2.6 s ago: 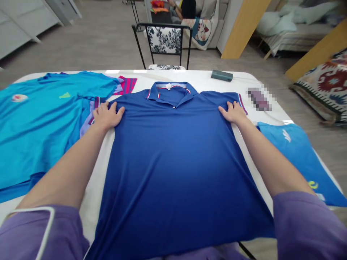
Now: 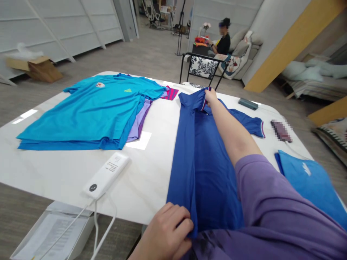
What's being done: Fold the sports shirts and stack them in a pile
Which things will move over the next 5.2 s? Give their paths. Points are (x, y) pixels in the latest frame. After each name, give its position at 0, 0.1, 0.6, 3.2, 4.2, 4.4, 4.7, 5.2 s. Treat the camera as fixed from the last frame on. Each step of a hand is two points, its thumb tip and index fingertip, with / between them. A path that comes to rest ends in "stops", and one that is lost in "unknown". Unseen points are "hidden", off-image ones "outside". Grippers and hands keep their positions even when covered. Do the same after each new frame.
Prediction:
navy blue polo shirt: (210, 159) (213, 161) (217, 157) (206, 153) (211, 158) (213, 161) (215, 167) (215, 172)
left hand: (188, 236)/(202, 237) (192, 239)/(206, 241) (190, 191)/(198, 173) (215, 212)/(214, 199) (199, 228)/(201, 206) (198, 225)/(199, 217) (196, 245)/(200, 221) outside
right hand: (201, 89)/(205, 89) (207, 94)/(211, 94) (202, 97)/(204, 98) (208, 103)/(212, 99) (232, 246)/(223, 218) (237, 241)/(228, 228) (242, 252)/(234, 229) outside

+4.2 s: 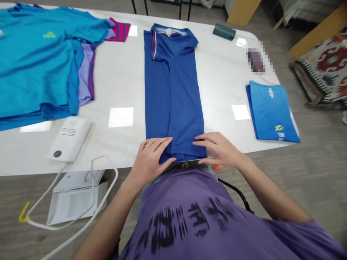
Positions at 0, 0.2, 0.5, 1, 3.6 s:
navy blue polo shirt: (173, 94) (174, 96) (177, 99) (178, 105) (319, 93)
left hand: (172, 155)/(172, 140) (170, 153)/(172, 149) (171, 167)/(173, 151) (158, 181)/(168, 173) outside
right hand: (199, 159)/(192, 144) (205, 156)/(198, 150) (209, 161)/(202, 149) (216, 168)/(207, 167) outside

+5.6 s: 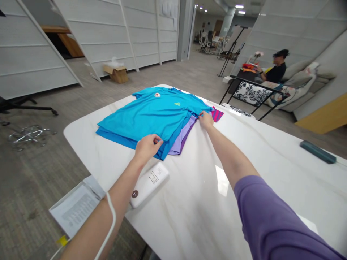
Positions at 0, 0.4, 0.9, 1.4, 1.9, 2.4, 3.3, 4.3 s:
turquoise T-shirt with white back print: (152, 116) (159, 119) (228, 192) (248, 217) (248, 193) (287, 217) (257, 209) (299, 241)
left hand: (162, 141)/(161, 142) (186, 145)/(187, 145) outside (257, 152)/(252, 144) (253, 140)/(242, 130) (252, 243)/(244, 204) (202, 238)/(197, 240) outside

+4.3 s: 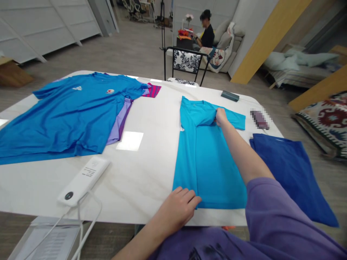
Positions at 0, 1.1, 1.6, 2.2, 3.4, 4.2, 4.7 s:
turquoise T-shirt with white back print: (213, 155) (200, 148) (210, 157) (211, 163) (196, 158) (193, 148) (193, 152)
left hand: (193, 207)/(200, 203) (191, 193)/(187, 166) (187, 201)/(189, 177) (244, 130)/(239, 128) (197, 103)/(191, 105) (212, 179)/(215, 159) (205, 196)/(209, 170)
right hand: (216, 108)/(216, 109) (181, 95)/(183, 92) (192, 123)/(193, 113) (254, 207)/(255, 209) (207, 212)/(204, 204) (207, 104)/(207, 103) (201, 104)/(202, 102)

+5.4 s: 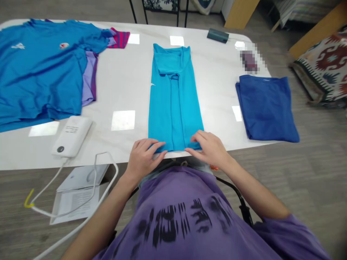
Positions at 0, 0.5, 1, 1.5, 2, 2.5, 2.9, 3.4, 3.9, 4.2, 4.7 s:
turquoise T-shirt with white back print: (175, 100) (174, 102) (175, 105) (176, 113) (179, 117) (176, 106) (176, 104) (183, 78) outside (274, 108) (270, 108)
left hand: (165, 153)/(164, 145) (172, 148)/(170, 151) (163, 161)/(170, 148) (157, 167)/(167, 164) (155, 117)/(160, 108) (169, 78)/(166, 67) (160, 79)/(148, 76) (176, 49)/(157, 33) outside (277, 81)/(272, 60) (268, 136)/(267, 108)
right hand: (188, 149)/(193, 144) (187, 144)/(189, 145) (195, 158)/(187, 145) (203, 161)/(193, 158) (213, 117)/(205, 112) (180, 78)/(182, 67) (189, 80)/(197, 79) (217, 52)/(216, 46) unknown

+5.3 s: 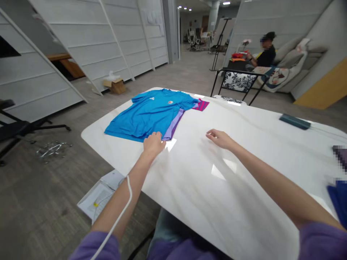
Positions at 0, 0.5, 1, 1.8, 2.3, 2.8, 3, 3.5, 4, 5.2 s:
blue T-shirt with white chest logo: (149, 114) (146, 116) (153, 114) (215, 176) (216, 172) (237, 170) (235, 170) (235, 169) (238, 172) (226, 186)
left hand: (164, 140)/(161, 137) (154, 132)/(155, 132) (167, 125)/(168, 126) (283, 204)/(272, 186) (211, 126)/(205, 120) (225, 176)/(229, 161) (196, 190)/(200, 177) (174, 195)/(176, 189) (173, 197)/(172, 195) (213, 124)/(208, 117)
right hand: (207, 135)/(206, 134) (185, 111)/(183, 110) (196, 99)/(198, 103) (297, 157)/(296, 153) (276, 144)/(283, 139) (271, 202)/(279, 179) (279, 254)/(288, 226) outside outside (277, 142)/(286, 138)

